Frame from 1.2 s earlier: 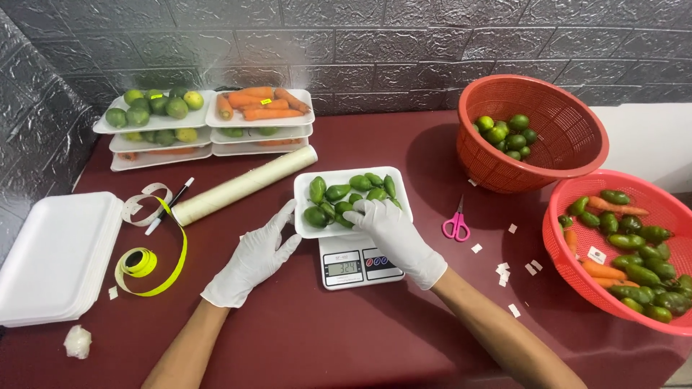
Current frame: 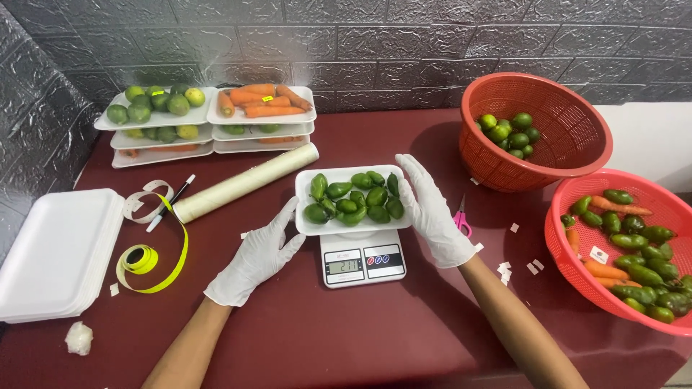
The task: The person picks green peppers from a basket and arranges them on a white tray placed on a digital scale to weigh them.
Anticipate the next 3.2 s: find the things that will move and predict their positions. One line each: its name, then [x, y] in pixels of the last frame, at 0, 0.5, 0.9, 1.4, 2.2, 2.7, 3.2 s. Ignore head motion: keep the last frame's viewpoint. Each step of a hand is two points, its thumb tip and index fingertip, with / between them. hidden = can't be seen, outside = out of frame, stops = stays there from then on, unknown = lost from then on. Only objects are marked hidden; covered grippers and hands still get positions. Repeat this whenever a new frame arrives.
white tray of green peppers: [353, 199] [353, 199] [353, 199] [353, 199] [353, 199] [353, 199] [346, 214]
left hand: [300, 237]/[295, 199] [299, 237]/[294, 199] [299, 236]/[293, 200] [298, 236]/[294, 199] [298, 237]/[294, 198] [298, 236]/[294, 199] [289, 215]/[303, 202]
right hand: [399, 176]/[398, 154] [397, 182]/[394, 162] [394, 189]/[392, 168] [391, 192]/[384, 170] [394, 193]/[402, 160] [402, 186]/[412, 159] [393, 206]/[387, 192]

